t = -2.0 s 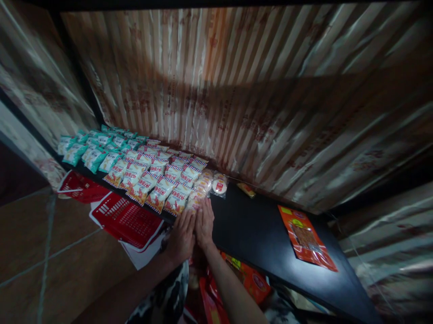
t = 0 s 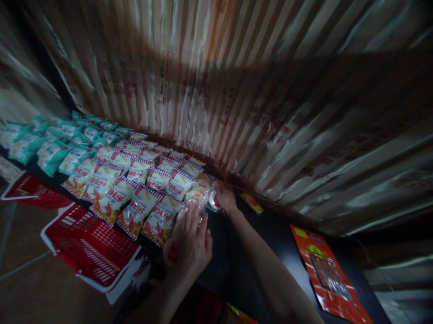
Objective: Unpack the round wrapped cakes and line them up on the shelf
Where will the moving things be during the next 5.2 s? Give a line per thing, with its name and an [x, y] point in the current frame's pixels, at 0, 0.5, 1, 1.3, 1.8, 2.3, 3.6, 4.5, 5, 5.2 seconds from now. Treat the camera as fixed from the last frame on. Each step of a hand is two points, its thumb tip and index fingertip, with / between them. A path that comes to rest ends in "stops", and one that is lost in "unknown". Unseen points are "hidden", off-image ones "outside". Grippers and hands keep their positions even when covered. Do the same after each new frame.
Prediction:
left hand: [206, 230]/[209, 213] [203, 231]/[204, 216] [202, 230]/[203, 216] [202, 230]/[202, 216] [202, 229]/[202, 216] [201, 251]/[208, 239] [176, 285]/[179, 258] unknown
right hand: [217, 184]/[215, 181] [217, 185]/[214, 181] [203, 185]/[203, 178] [207, 185]/[208, 180] [237, 189]/[238, 183] [218, 262]/[218, 242] [177, 282]/[179, 258] outside/[176, 310] outside outside

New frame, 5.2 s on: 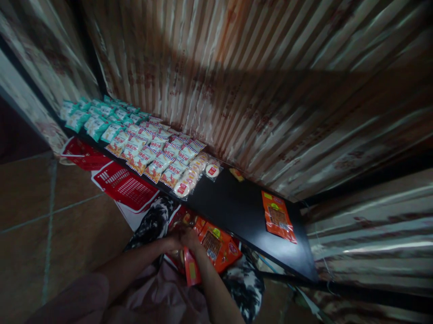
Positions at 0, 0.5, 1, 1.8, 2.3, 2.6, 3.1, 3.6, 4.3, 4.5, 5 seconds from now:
round wrapped cake with red label: hidden [182, 234] [195, 222] [197, 212] [199, 212] [197, 211] [194, 210] [196, 211] [196, 222] [197, 232] [202, 218]
right hand: [183, 234]/[178, 234] [181, 228]/[179, 221] [203, 215]/[199, 215] [205, 217]/[201, 214] [210, 216]/[209, 212] [206, 218]/[209, 214] [203, 220]/[202, 217] [193, 225]/[189, 221] [212, 220]/[212, 213] [207, 221]/[203, 216] [210, 220]/[215, 216]

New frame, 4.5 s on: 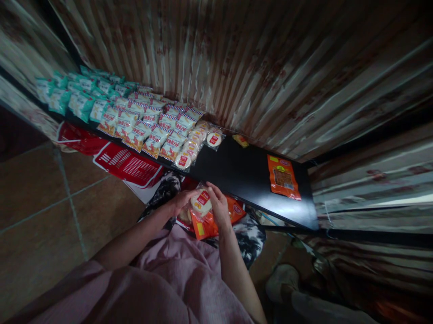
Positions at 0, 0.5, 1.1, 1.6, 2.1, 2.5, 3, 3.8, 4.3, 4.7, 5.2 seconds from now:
round wrapped cake with red label: [202, 200] [206, 187] [200, 185] [208, 174] [214, 161] [217, 150] [220, 142] [215, 141] stops
left hand: [202, 192]/[204, 196] [190, 181]/[196, 185] [194, 183]/[195, 183] [200, 175]/[201, 168] [208, 165]/[209, 156] [213, 154]/[213, 145] [219, 150]/[217, 138] [215, 155]/[217, 145] stops
right hand: [209, 189]/[207, 184] [213, 188]/[219, 184] [210, 191]/[209, 190] [214, 180]/[215, 178] [217, 166]/[218, 169] [219, 156]/[220, 158] [221, 150]/[222, 151] [219, 146]/[221, 147] [219, 146]/[220, 144] [221, 142]/[223, 142] [222, 136]/[225, 137]

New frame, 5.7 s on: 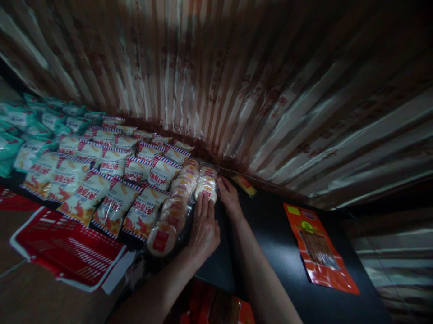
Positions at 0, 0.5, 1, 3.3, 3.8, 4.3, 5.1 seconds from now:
round wrapped cake with red label: hidden hidden hidden hidden hidden [173, 318] outside
left hand: [212, 222]/[213, 200] [213, 235]/[222, 218] outside/[194, 301] [190, 294]/[189, 275] [175, 321]/[184, 300] outside/[177, 302] outside/[171, 313]
right hand: [219, 179]/[217, 177] [226, 210]/[227, 202] [191, 320]/[182, 304] outside/[157, 319] unknown

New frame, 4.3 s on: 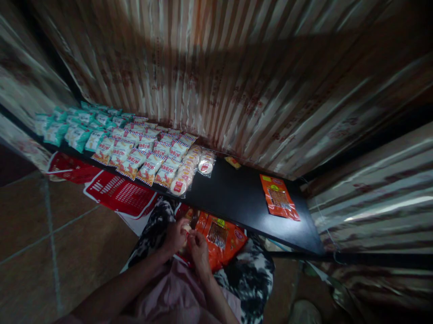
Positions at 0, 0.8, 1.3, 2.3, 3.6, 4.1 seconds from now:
round wrapped cake with red label: [187, 231] [191, 233] [196, 216] [205, 213] [194, 212] [204, 207]
left hand: [181, 235]/[189, 225] [189, 223]/[187, 220] [191, 207]/[188, 207] [198, 218]/[195, 218] [192, 207]/[196, 209] [200, 212]/[200, 209]
right hand: [189, 238]/[187, 236] [200, 224]/[202, 222] [205, 221]/[205, 220] [206, 221]/[206, 216] [192, 226]/[198, 214] [208, 215]/[204, 215]

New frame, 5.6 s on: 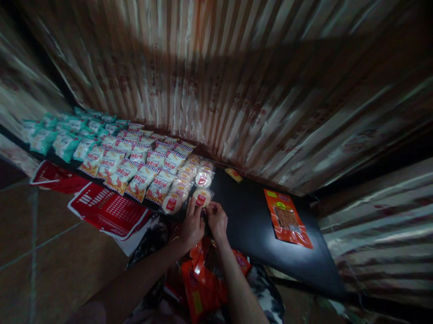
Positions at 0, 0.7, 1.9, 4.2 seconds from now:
round wrapped cake with red label: [202, 198] [200, 187] [200, 186] [199, 183]
left hand: [199, 221]/[204, 204] [200, 208]/[204, 197] [200, 208]/[205, 197] unknown
right hand: [209, 206]/[208, 205] [208, 193]/[207, 192] [209, 182]/[213, 177] [178, 268]/[174, 258]

